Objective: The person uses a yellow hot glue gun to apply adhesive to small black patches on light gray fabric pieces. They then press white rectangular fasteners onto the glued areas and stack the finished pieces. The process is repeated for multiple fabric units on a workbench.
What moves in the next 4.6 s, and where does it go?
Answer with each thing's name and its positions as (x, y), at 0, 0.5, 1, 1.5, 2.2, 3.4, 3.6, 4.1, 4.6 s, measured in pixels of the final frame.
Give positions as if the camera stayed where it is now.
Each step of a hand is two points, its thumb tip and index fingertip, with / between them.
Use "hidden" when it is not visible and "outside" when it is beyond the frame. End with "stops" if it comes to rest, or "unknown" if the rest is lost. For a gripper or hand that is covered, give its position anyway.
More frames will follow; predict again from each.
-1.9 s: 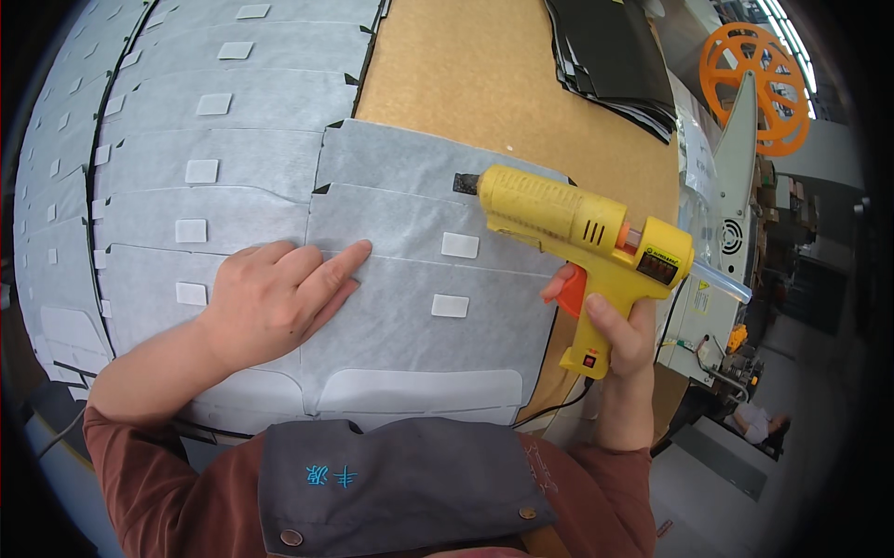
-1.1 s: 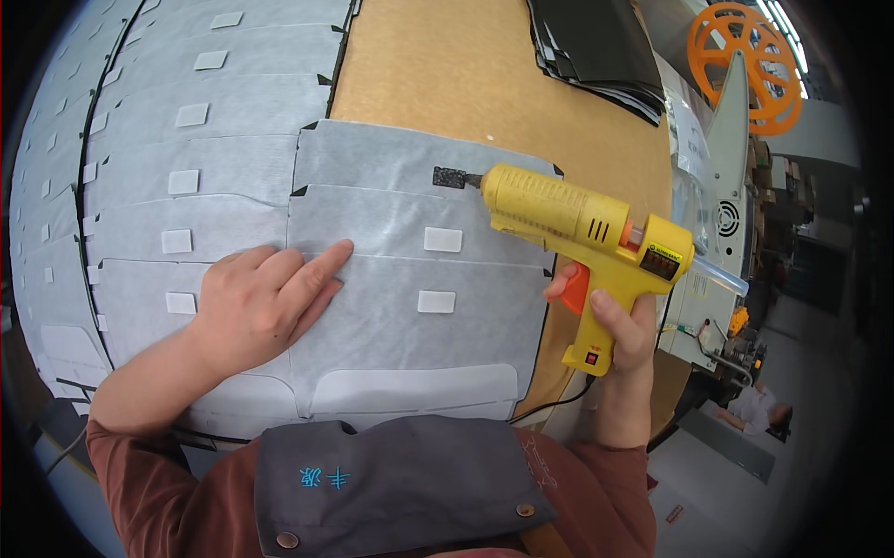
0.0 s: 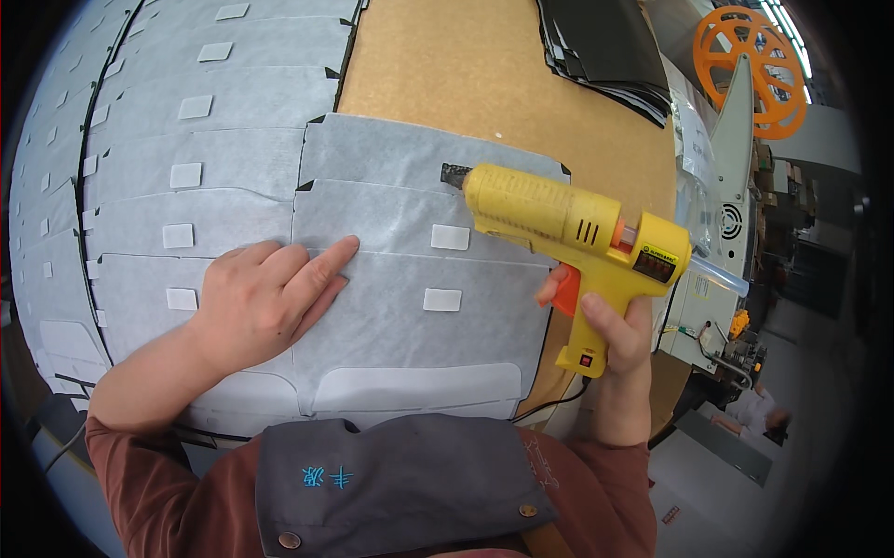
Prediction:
yellow hot glue gun: (584, 237) (597, 248) (596, 240) (598, 232) (600, 237) (676, 301) (652, 328) (639, 325) (644, 325)
white rectangular fastener: hidden hidden hidden hidden hidden hidden hidden (379, 368) (448, 395)
small bunch of white fasteners: hidden hidden hidden hidden hidden hidden (309, 328) (349, 383) (400, 401)
left hand: (328, 280)/(349, 244) (324, 281)/(352, 240) (324, 281)/(351, 240) (324, 281)/(353, 240) (327, 279)/(349, 242) (311, 301)/(337, 229) (318, 367)/(364, 290) (395, 378)/(414, 326) (456, 416)/(476, 318)
right hand: (585, 301)/(575, 242) (597, 307)/(591, 248) (596, 304)/(587, 243) (597, 293)/(584, 234) (599, 295)/(590, 242) (674, 337)/(655, 312) (660, 347)/(643, 333) (636, 350)/(621, 368) (475, 405)/(462, 373)

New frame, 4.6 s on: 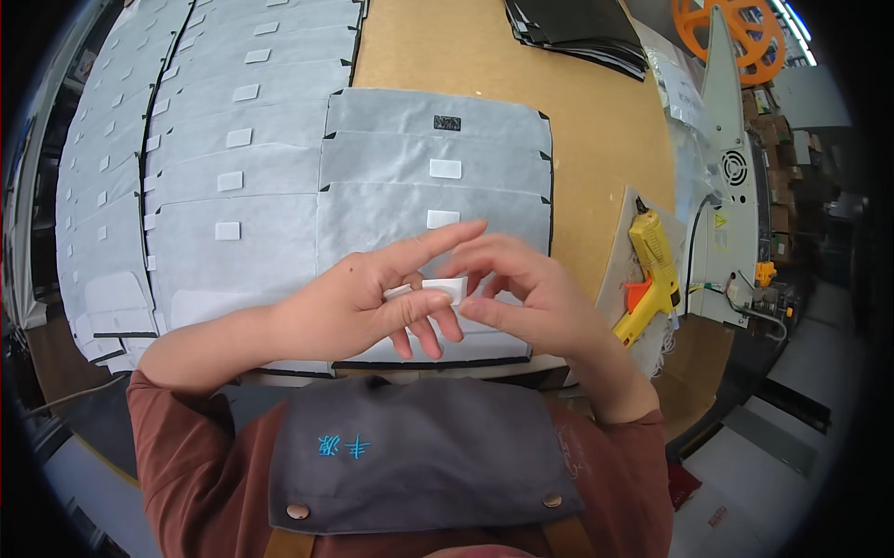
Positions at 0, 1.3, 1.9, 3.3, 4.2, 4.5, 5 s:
set of gray fabric pieces with white fasteners: (436, 219) (436, 219) (436, 219) (436, 219) (437, 216) (455, 230) (382, 227)
white rectangular fastener: (444, 290) (448, 127) (447, 125) hidden hidden (485, 125) (382, 134)
left hand: (447, 298)/(465, 223) (407, 144)/(437, 126) (409, 152)/(437, 129) (300, 253)/(322, 250) (302, 226)/(306, 204) (344, 238)/(334, 206) (276, 253)/(276, 251)
right hand: (470, 302)/(457, 273) (460, 130)/(474, 130) (464, 180)/(460, 138) (360, 166)/(357, 132) (418, 110)/(425, 89) (480, 112)/(479, 91) (504, 165)/(494, 147)

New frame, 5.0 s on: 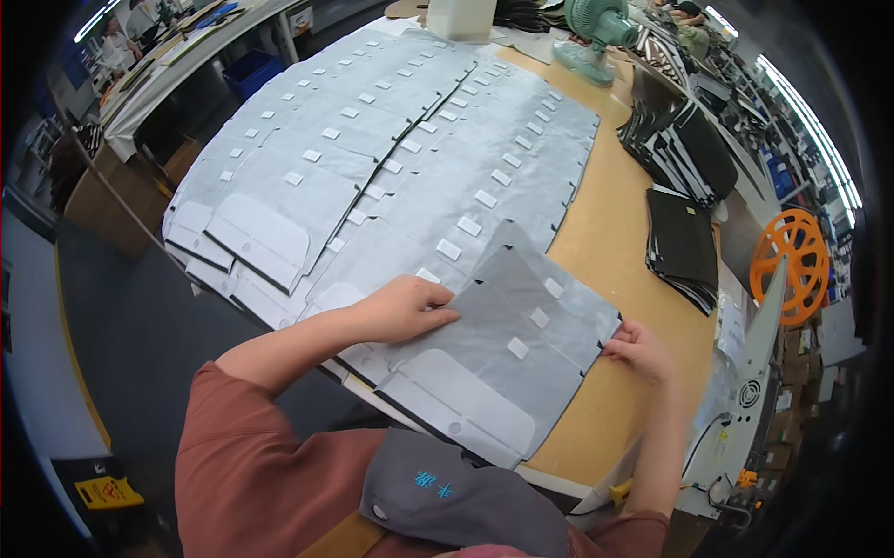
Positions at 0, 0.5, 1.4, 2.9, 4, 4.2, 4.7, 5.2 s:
set of gray fabric pieces with white fasteners: (506, 346) (489, 247) (473, 89) stops
white rectangular fastener: (553, 287) (543, 177) (507, 69) stops
gray fabric piece with black back and patch: (683, 237) (683, 237) (683, 237) (707, 214) (574, 347) (574, 359) (593, 349) (593, 349)
gray fabric piece with black back and patch: hidden hidden hidden (687, 240) (687, 240) (687, 240) (684, 237) (723, 205)
left hand: (457, 317)/(448, 315) (422, 196)/(410, 203) (452, 88)/(454, 83) (453, 347)/(463, 352) (498, 312)/(507, 277) (484, 318)/(495, 280) (456, 302)/(465, 287) (465, 300)/(471, 312)
right hand: (607, 344)/(603, 330) (572, 284)/(575, 269) (571, 179)/(579, 151) (731, 220)/(731, 220) (615, 408)/(606, 411) (650, 351)/(655, 362) (644, 257)/(661, 237) (712, 196)/(713, 189)

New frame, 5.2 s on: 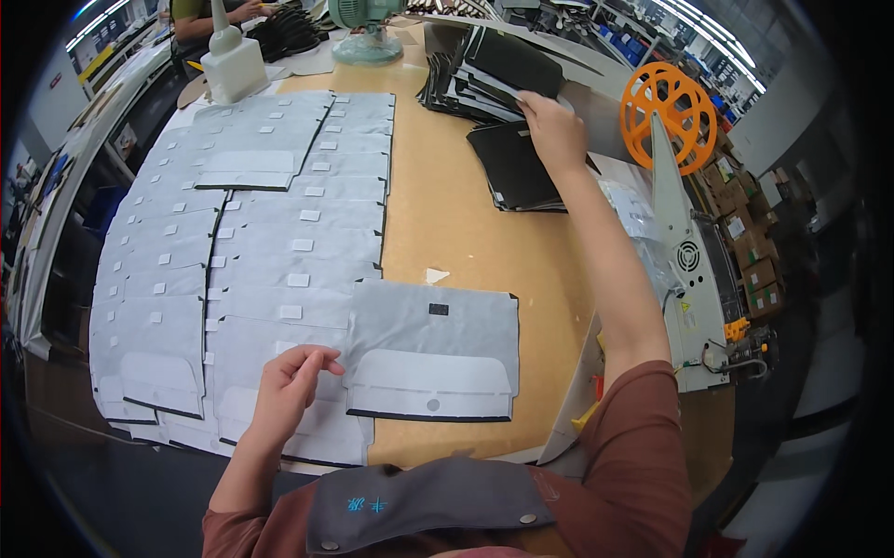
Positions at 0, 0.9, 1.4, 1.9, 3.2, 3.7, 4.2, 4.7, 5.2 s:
gray fabric piece with black back and patch: (434, 349) (434, 349) (434, 349) (434, 349) (434, 349) (434, 349) (434, 349) (434, 349) (435, 303)
gray fabric piece with black back and patch: (538, 106) (465, 432) (429, 385) (433, 385) (432, 340) (432, 340) (432, 340) (432, 340) (429, 327)
gray fabric piece with black back and patch: (520, 165) (520, 165) (520, 165) (520, 165) (530, 137) (452, 352) (432, 414) (429, 415) (425, 401)
left hand: (317, 354)/(333, 358) (373, 434)/(379, 438) (347, 340)/(344, 319) (359, 338)/(348, 303) (355, 341)/(363, 333) (366, 412)/(366, 398) (352, 419)/(336, 372) (340, 333)/(333, 322) (381, 285)/(362, 269)
right hand: (520, 105)/(520, 98) (539, 356)/(510, 343) (516, 373)/(515, 346) (504, 367)/(507, 348) (561, 73)/(562, 86) (562, 358)/(553, 350) (515, 462)/(508, 461) (527, 377)/(537, 371) (486, 294)/(505, 289)

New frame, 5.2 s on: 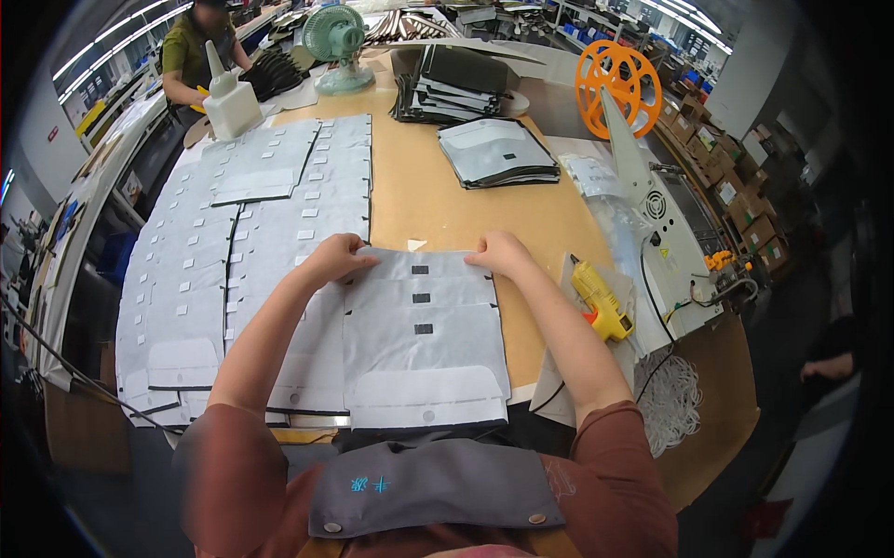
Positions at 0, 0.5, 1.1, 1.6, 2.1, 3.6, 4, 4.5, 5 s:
yellow hot glue gun: (601, 300) (601, 300) (601, 300) (603, 307) (597, 310) (510, 309) (501, 314) (503, 315) (508, 316)
gray fabric piece with black back and patch: (420, 266) (411, 264) (410, 247) stops
gray fabric piece with black back and patch: (422, 296) (411, 294) (415, 274) stops
gray fabric piece with black back and patch: (425, 363) (421, 363) (428, 335) stops
left hand: (376, 261)/(360, 253) (346, 289)/(337, 262) (328, 260)/(323, 243) (486, 345)/(485, 340) (525, 376)/(545, 364) (408, 372)/(411, 351) (406, 376)/(410, 356) (401, 374)/(407, 361) (396, 373)/(409, 359)
right hand: (469, 263)/(486, 258) (470, 291)/(460, 237) (496, 259)/(500, 225) (575, 333)/(605, 344) (570, 340)/(598, 345) (519, 351)/(510, 313) (507, 353)/(497, 320) stops

